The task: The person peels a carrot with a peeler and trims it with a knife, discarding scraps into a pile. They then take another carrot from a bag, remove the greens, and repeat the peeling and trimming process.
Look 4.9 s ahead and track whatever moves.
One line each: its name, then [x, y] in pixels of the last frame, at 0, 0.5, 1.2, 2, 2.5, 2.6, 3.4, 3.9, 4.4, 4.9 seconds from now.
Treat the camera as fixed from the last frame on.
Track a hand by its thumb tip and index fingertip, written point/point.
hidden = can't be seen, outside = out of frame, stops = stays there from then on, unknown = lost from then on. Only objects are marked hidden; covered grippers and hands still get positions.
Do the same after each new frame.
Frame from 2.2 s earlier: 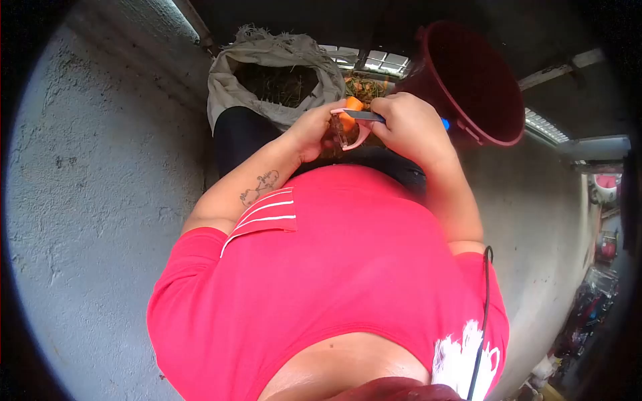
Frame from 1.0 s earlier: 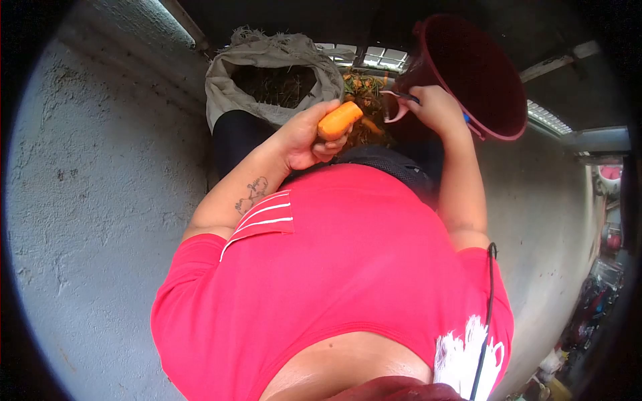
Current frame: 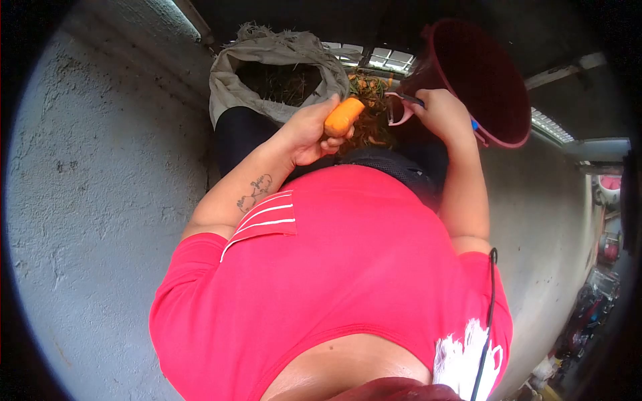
pink Y-shaped peeler: [406, 108] [367, 136] [395, 115] [417, 106] [363, 134] [369, 131] [363, 134] [395, 109] [368, 129] [377, 113]
blue utility knife: [433, 108] [395, 121] [423, 112] [444, 110] [392, 121] [399, 119] [392, 122] [425, 108] [400, 120] [408, 108]
right hand: [411, 104]/[420, 103] [375, 123]/[387, 120] [406, 112]/[413, 109] [421, 103]/[432, 107] [374, 124]/[382, 118] [378, 122]/[387, 116] [371, 124]/[382, 121] [401, 105]/[411, 106] [371, 121]/[385, 117] [387, 107]/[396, 106]

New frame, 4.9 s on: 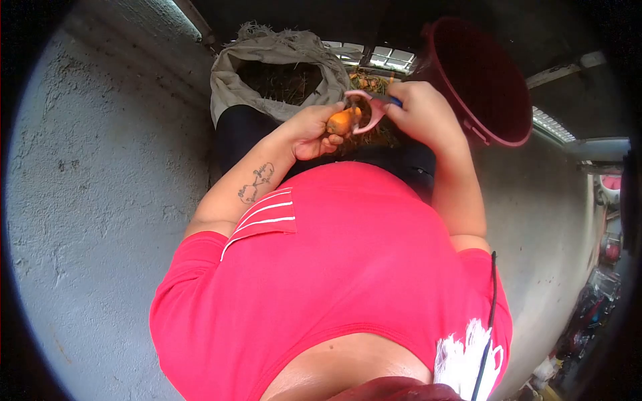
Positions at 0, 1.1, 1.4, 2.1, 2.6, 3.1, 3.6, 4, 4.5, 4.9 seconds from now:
small orange carrot: [344, 120] [341, 114] [344, 114] [346, 120] [339, 121] [342, 108] [329, 108] [339, 120] [338, 127] [344, 117]
pink Y-shaped peeler: [376, 110] [384, 114] [358, 128] [372, 123] [413, 103] [406, 100] [397, 109] [361, 134] [369, 123] [409, 93]
blue utility knife: [407, 105] [414, 111] [386, 117] [401, 115] [440, 106] [430, 101] [423, 108] [391, 121] [395, 115] [430, 100]
left hand: [341, 106]/[353, 119] [335, 93]/[350, 113] [339, 96]/[350, 112] [342, 103]/[358, 117] [336, 99]/[357, 121] [333, 95]/[351, 99] [317, 85]/[348, 100] [333, 105]/[348, 119] [334, 110]/[348, 127] [341, 105]/[356, 118]
right hand: [386, 105]/[396, 103] [396, 111]/[403, 107] [367, 121]/[377, 117] [379, 116]/[392, 113] [419, 98]/[430, 102] [410, 96]/[424, 100] [401, 103]/[415, 105] [370, 124]/[383, 120] [375, 115]/[383, 113] [418, 94]/[425, 96]

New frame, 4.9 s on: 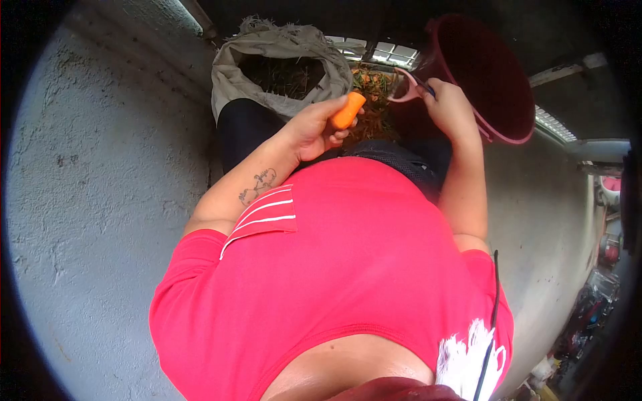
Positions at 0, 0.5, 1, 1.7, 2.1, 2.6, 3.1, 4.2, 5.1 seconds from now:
small orange carrot: [348, 110] [354, 102] [358, 100] [356, 90] [360, 94] [356, 91] [352, 93] stops
pink Y-shaped peeler: [413, 88] [347, 81] [346, 78] [346, 70] [357, 78] [361, 76] [351, 114] [330, 79] [337, 71]
blue utility knife: [434, 95] [418, 94] [379, 116] [391, 128] [399, 107] [395, 108] [413, 96] [375, 112] [364, 113]
left hand: [345, 99]/[360, 112] [365, 115]/[361, 85] [358, 111]/[362, 77] [366, 104]/[360, 73] [368, 103]/[371, 80] [346, 85]/[361, 77] [339, 74]/[359, 93] [362, 113]/[347, 77] [333, 77]/[345, 88]
right hand: [422, 90]/[429, 92] [401, 95]/[406, 77] [371, 122]/[377, 84] [388, 99]/[373, 81] [377, 102]/[383, 81] [362, 106]/[369, 91] [392, 86]/[389, 81] [373, 113]/[361, 82] [359, 125]/[365, 77]

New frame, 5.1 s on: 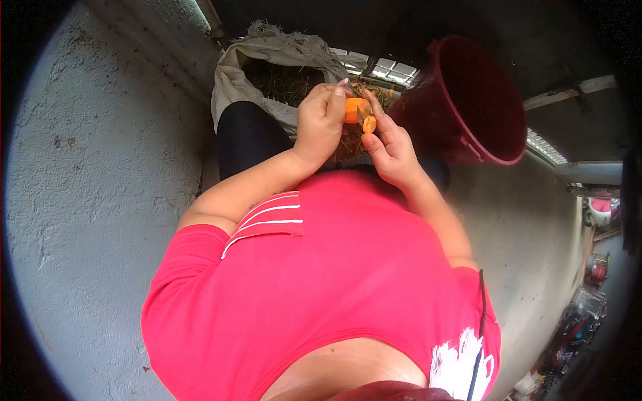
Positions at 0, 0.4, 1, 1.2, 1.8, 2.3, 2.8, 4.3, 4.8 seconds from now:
small orange carrot: [354, 110] [358, 121] [349, 113] [353, 115] [368, 116] [468, 86] hidden hidden hidden
pink Y-shaped peeler: [343, 84] [329, 91] [350, 95] [351, 92] [346, 83] [397, 95] [414, 97] [425, 92] [433, 102]
blue utility knife: [365, 126] [374, 133] [407, 132] [401, 125] [393, 132] [421, 121] [430, 113] [441, 110] [450, 123]
left hand: [339, 89]/[348, 101] [343, 103]/[347, 102] [328, 87]/[349, 89] [337, 94]/[348, 93] [361, 100]/[362, 94] [373, 101]/[393, 85] [333, 91]/[334, 93] [310, 100]/[303, 103] [294, 92]/[287, 95]
right hand: [360, 138]/[369, 92] [370, 140]/[359, 101] [424, 95]/[395, 84] [371, 119]/[377, 109] [378, 108]/[372, 105] [406, 113]/[416, 83] [421, 108]/[428, 83] [432, 105]/[441, 79] [440, 118]/[450, 89]

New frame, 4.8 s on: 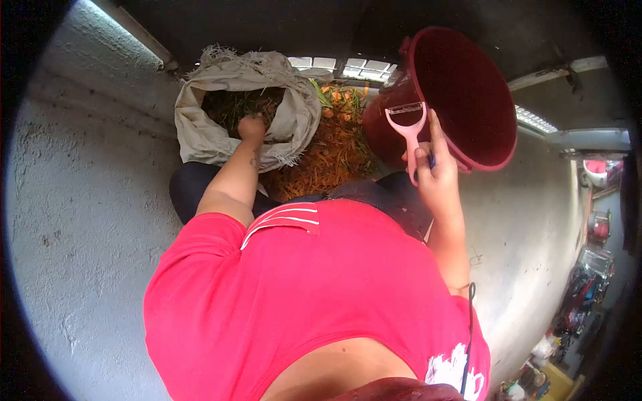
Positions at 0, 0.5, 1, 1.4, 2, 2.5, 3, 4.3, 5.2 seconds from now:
pink Y-shaped peeler: [410, 134] [391, 136] [368, 134] [416, 149] [406, 148] [292, 109] [270, 141] hidden [272, 113]
blue utility knife: [431, 158] [415, 157] [368, 162] [400, 187] [411, 177] [417, 156] [348, 184] [343, 178] [363, 153]
thick carrot with green stems: hidden [260, 75] [286, 86] [380, 156] [324, 136] [311, 131] [304, 131] [308, 125] [307, 139]
left hand: [261, 116]/[255, 121] [242, 42]/[243, 50] [233, 50]/[235, 45] [250, 119]/[284, 142] [332, 178]/[347, 124] [319, 156]/[325, 99] [317, 146]/[314, 114] [287, 124]/[340, 128] [315, 157]/[297, 132]
right hand: [420, 153]/[430, 115] [403, 151]/[412, 111] [377, 124]/[359, 118] [440, 152]/[424, 131] [397, 165]/[393, 120] [395, 145]/[409, 120] [351, 158]/[331, 140] [357, 139]/[344, 152] [357, 165]/[367, 119]

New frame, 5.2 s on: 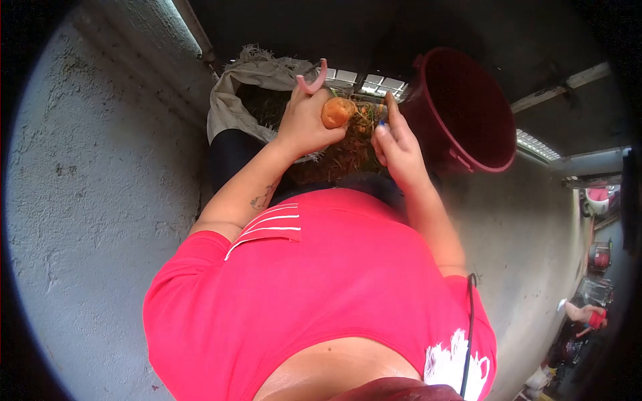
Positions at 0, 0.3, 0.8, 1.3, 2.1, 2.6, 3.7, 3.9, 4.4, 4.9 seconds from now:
pink Y-shaped peeler: [312, 87] [325, 91] [343, 107] [335, 97] [328, 122] [340, 112] [388, 151] [380, 154] [377, 166] [390, 139]
blue utility knife: [382, 124] [363, 141] [368, 141] [386, 152] [375, 139] [380, 148] [417, 140] [406, 141] [401, 148] [415, 130]
thick carrot with green stems: [337, 112] [348, 121] [354, 125] [354, 123] [352, 128] [352, 118] [350, 135] [353, 138] [348, 161] [338, 139]
left hand: [342, 128]/[329, 105] [346, 130]/[334, 110] [351, 131]/[347, 105] [350, 135]/[351, 105] [350, 126]/[351, 103] [354, 117]/[371, 102] [345, 111]/[365, 127] [348, 112]/[368, 128] [345, 128]/[363, 151] [327, 116]/[354, 134]
right hand: [378, 129]/[386, 101] [358, 148]/[366, 109] [360, 143]/[354, 117] [390, 122]/[379, 119] [375, 141]/[370, 113] [368, 133]/[360, 118] [388, 139]/[404, 138] [380, 143]/[403, 139] [375, 154]/[398, 147] [391, 130]/[408, 132]

